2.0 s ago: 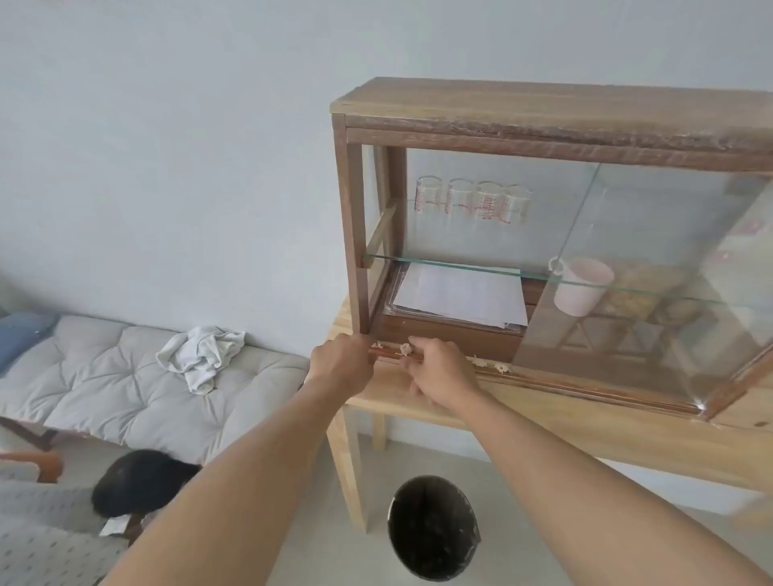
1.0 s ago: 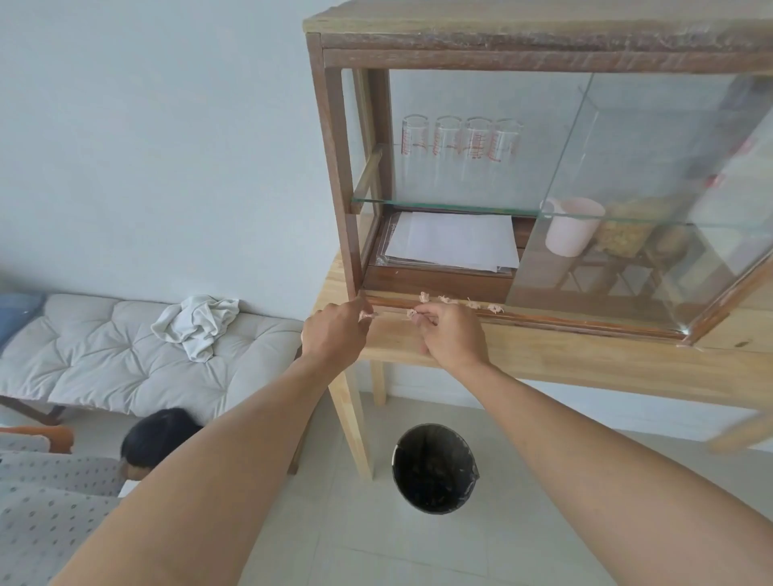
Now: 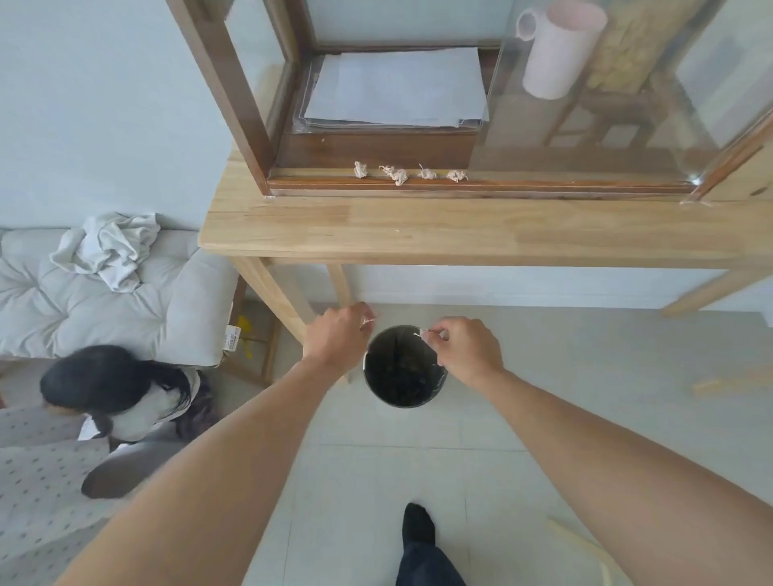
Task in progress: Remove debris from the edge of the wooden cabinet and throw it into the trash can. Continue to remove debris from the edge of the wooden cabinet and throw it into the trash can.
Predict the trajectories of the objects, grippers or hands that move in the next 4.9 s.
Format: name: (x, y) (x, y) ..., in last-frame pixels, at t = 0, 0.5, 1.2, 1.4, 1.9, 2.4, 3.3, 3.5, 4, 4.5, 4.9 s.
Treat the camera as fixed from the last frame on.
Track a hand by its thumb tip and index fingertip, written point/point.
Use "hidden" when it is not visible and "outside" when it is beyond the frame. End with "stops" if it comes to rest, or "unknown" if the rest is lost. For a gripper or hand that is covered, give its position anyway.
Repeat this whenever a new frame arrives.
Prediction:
small pale debris scrap: (367, 320) (400, 344) hidden hidden hidden hidden hidden hidden hidden hidden hidden
small pale debris scrap: (422, 332) (417, 349) hidden hidden hidden hidden hidden hidden hidden hidden hidden
small pale debris scrap: (360, 170) (360, 170) (360, 170) (360, 170) (360, 170) (360, 175) (363, 312) (367, 328) (392, 333) hidden hidden
small pale debris scrap: (396, 175) (396, 175) (396, 175) (396, 175) (396, 175) (397, 175) (442, 316) (434, 333) (428, 338) hidden hidden
left hand: (370, 314)/(370, 315) (391, 320)/(384, 307) (382, 307)/(367, 280) (360, 287)/(342, 257) (358, 182)/(345, 154) (360, 166)/(362, 160) (365, 307)/(369, 296) (377, 322)/(380, 312) (394, 332)/(393, 322) (388, 326)/(382, 311) (387, 311)/(379, 291)
right hand: (425, 327)/(429, 340) (434, 323)/(437, 320) (436, 297)/(443, 288) (427, 274)/(429, 271) (397, 179)/(404, 167) (402, 172)/(399, 168) (441, 324)/(440, 329) (437, 339)/(439, 346) (429, 341)/(434, 344) (434, 327)/(446, 319) (441, 300)/(450, 297)

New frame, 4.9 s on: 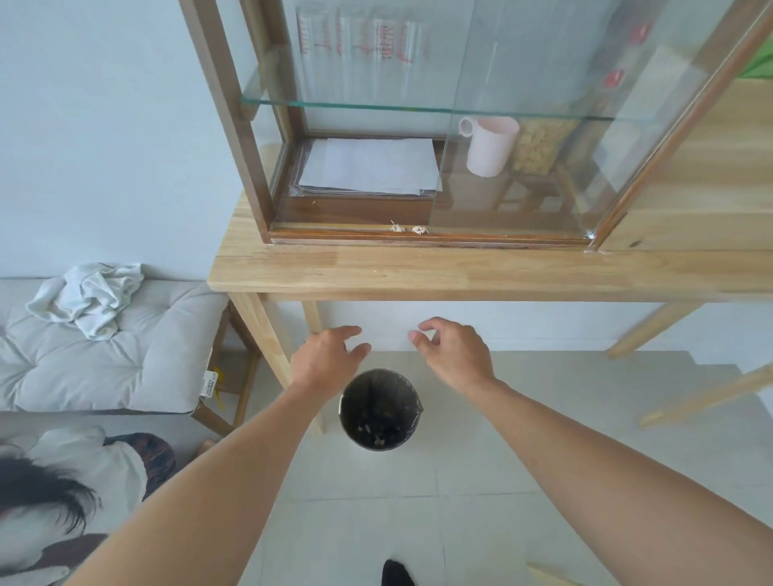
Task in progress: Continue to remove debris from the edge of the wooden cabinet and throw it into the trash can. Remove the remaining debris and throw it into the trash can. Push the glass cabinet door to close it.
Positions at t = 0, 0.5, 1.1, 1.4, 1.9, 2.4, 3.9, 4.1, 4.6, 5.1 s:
small pale debris scrap: (397, 227) (397, 227) (384, 230) (382, 241) (369, 330) (369, 371) hidden hidden hidden hidden
small pale debris scrap: (419, 230) (417, 230) (415, 230) (409, 237) (423, 345) (399, 377) hidden hidden hidden hidden
sliding glass cabinet door: (550, 109) (550, 109) (550, 109) (550, 109) (550, 109) (550, 109) (550, 109) (565, 110) (479, 112) (377, 110)
left hand: (367, 338)/(360, 323) (373, 246)/(365, 232) (396, 222)/(399, 221) (390, 234)/(395, 234) (364, 321)/(370, 324) (366, 366)/(372, 367) (288, 197)/(221, 113) (295, 168)/(197, 68) (294, 183)/(194, 72) (283, 189)/(194, 67)
right hand: (412, 328)/(419, 327) (409, 240)/(409, 229) (427, 227)/(420, 232) (417, 234)/(414, 237) (418, 342)/(416, 345) (402, 372)/(402, 376) (482, 180)/(491, 133) (500, 155)/(512, 42) (426, 158)/(416, 38) (333, 150)/(302, 19)

